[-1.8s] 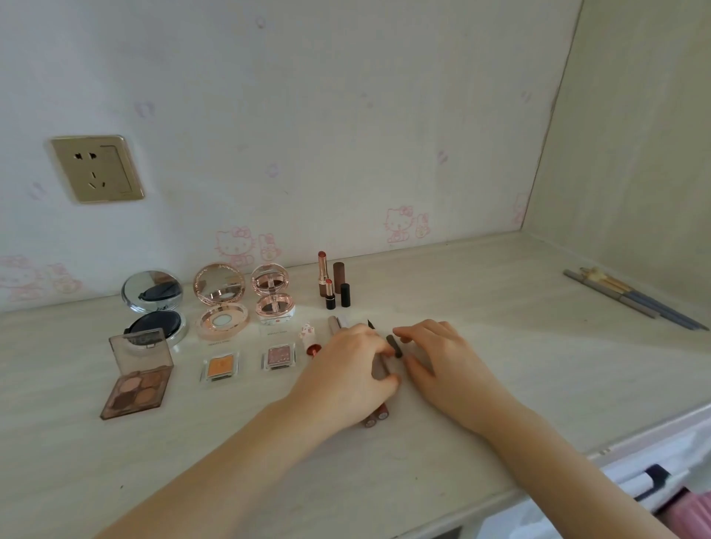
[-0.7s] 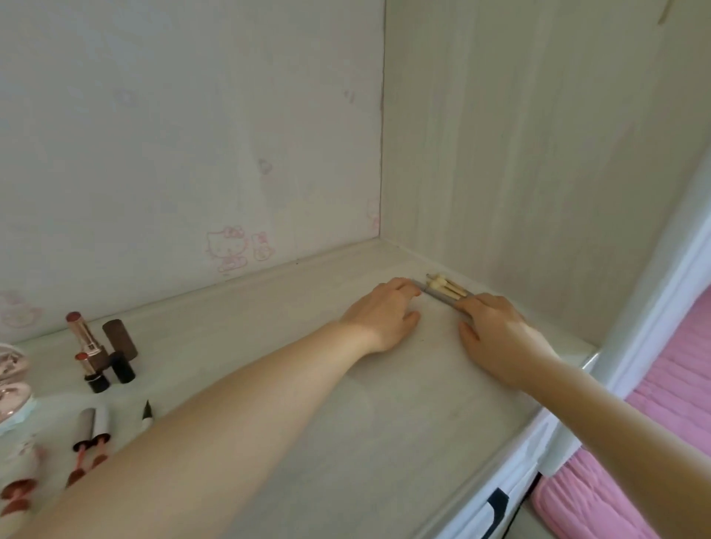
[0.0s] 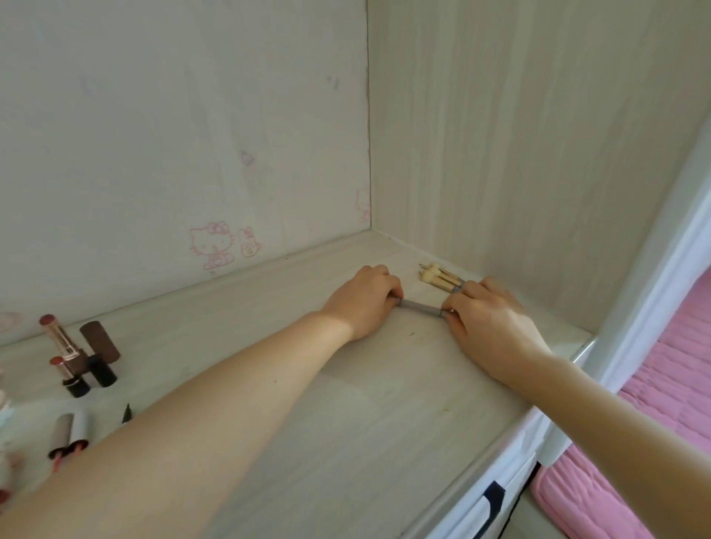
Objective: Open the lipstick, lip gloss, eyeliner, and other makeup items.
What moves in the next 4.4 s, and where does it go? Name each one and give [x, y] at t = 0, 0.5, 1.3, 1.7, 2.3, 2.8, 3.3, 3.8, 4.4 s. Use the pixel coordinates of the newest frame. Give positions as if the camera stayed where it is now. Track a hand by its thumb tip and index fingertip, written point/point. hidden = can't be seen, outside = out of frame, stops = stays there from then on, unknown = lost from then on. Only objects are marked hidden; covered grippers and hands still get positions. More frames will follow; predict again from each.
gray eyebrow pencil: [420, 307] [328, 334] outside outside outside outside outside outside outside
gray eyebrow pencil cap: [441, 312] [364, 344] outside hidden outside outside outside outside outside
left hand: [395, 293]/[400, 297] [304, 327]/[313, 326] outside outside outside outside outside outside outside
right hand: [450, 311]/[453, 316] [378, 341]/[377, 338] outside outside outside outside outside outside outside

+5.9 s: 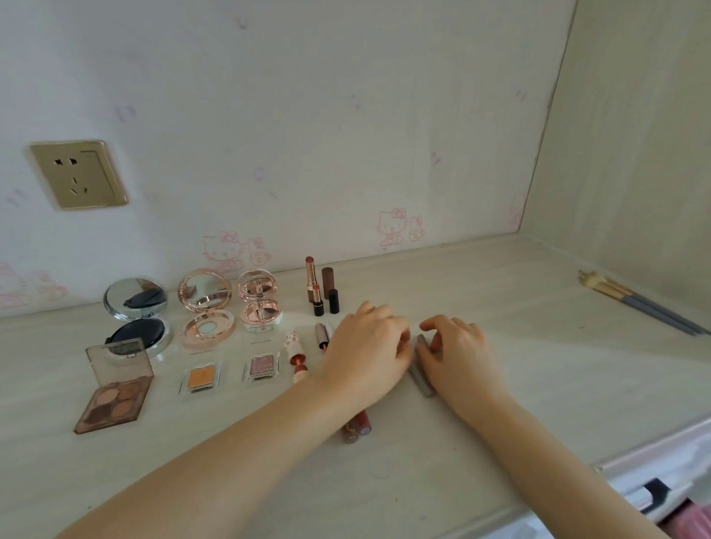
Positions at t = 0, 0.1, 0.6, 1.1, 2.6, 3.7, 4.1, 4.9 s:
gray eyebrow pencil: [414, 369] [416, 369] [404, 361] [397, 361] [395, 324] stops
gray eyebrow pencil cap: [423, 342] [419, 342] [406, 345] [401, 350] hidden hidden hidden hidden
bunch of blue-handled makeup brushes: [638, 304] [638, 304] [638, 304] [638, 304] [658, 292] [641, 309] [625, 300] [619, 295]
bunch of blue-handled makeup brushes: [648, 301] [648, 301] [648, 301] [648, 301] [688, 289] [669, 293] [676, 278] [679, 283]
left hand: [411, 335]/[410, 333] [420, 359]/[415, 349] [427, 379]/[414, 343] [415, 380]/[404, 349] [605, 302]/[604, 295] [608, 305]/[599, 313] [582, 301]/[598, 302] [584, 296]/[597, 299]
right hand: [422, 338]/[421, 324] [422, 338]/[419, 330] [414, 342]/[407, 344] [413, 347]/[397, 345] [687, 311]/[672, 318] [677, 305]/[662, 305] [662, 290]/[663, 297] [649, 301]/[671, 309]

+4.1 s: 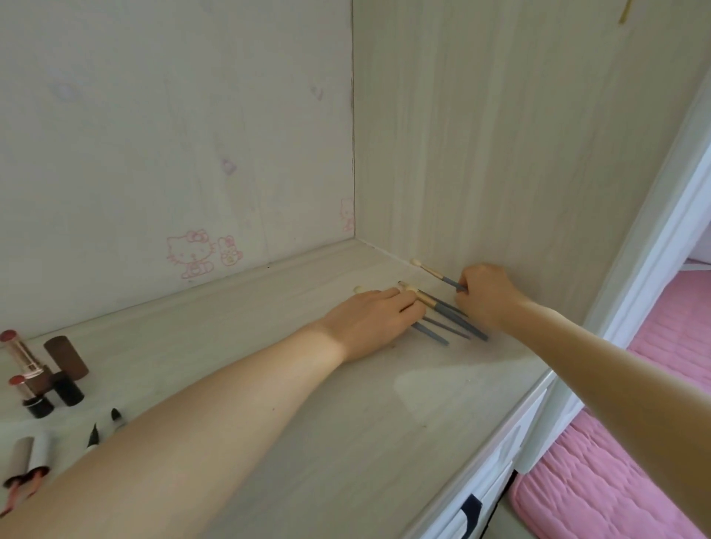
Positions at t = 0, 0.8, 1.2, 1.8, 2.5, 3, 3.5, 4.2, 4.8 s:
bunch of blue-handled makeup brushes: [411, 322] [404, 318] [384, 339] [265, 371] hidden hidden hidden hidden hidden
bunch of blue-handled makeup brushes: [458, 286] [456, 294] [445, 308] [408, 313] [4, 498] hidden hidden hidden hidden
left hand: [392, 316]/[407, 315] [392, 312]/[406, 312] [386, 337]/[379, 342] [320, 357]/[294, 357] outside unknown
right hand: [463, 289]/[466, 295] [454, 302]/[469, 309] [420, 309]/[447, 309] [407, 312]/[425, 326] [162, 389]/[169, 421] outside outside outside outside

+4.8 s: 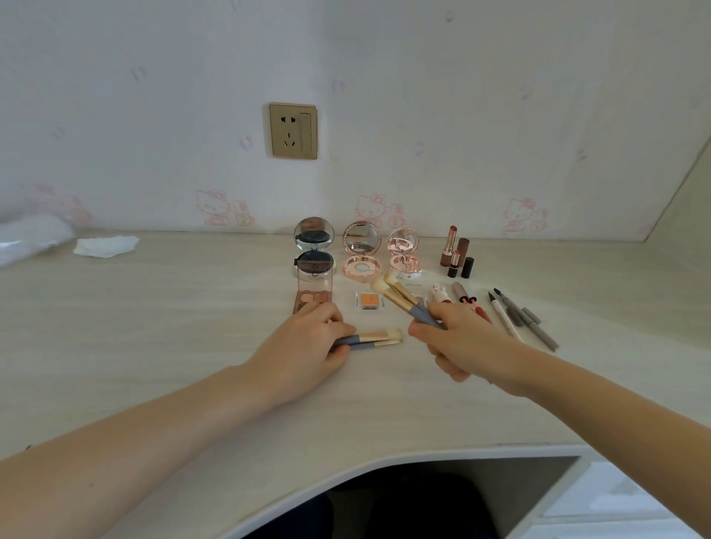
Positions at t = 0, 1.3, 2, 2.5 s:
bunch of blue-handled makeup brushes: [344, 340] [367, 346] [367, 346] [343, 335]
bunch of blue-handled makeup brushes: [428, 318] [347, 340] [344, 373] [347, 362]
left hand: [350, 340]/[357, 333] [378, 331]/[370, 340] [337, 382]/[353, 354] [324, 361]/[348, 348]
right hand: [408, 324]/[414, 335] [398, 322]/[387, 281] [398, 367]/[389, 361] [388, 363]/[365, 334]

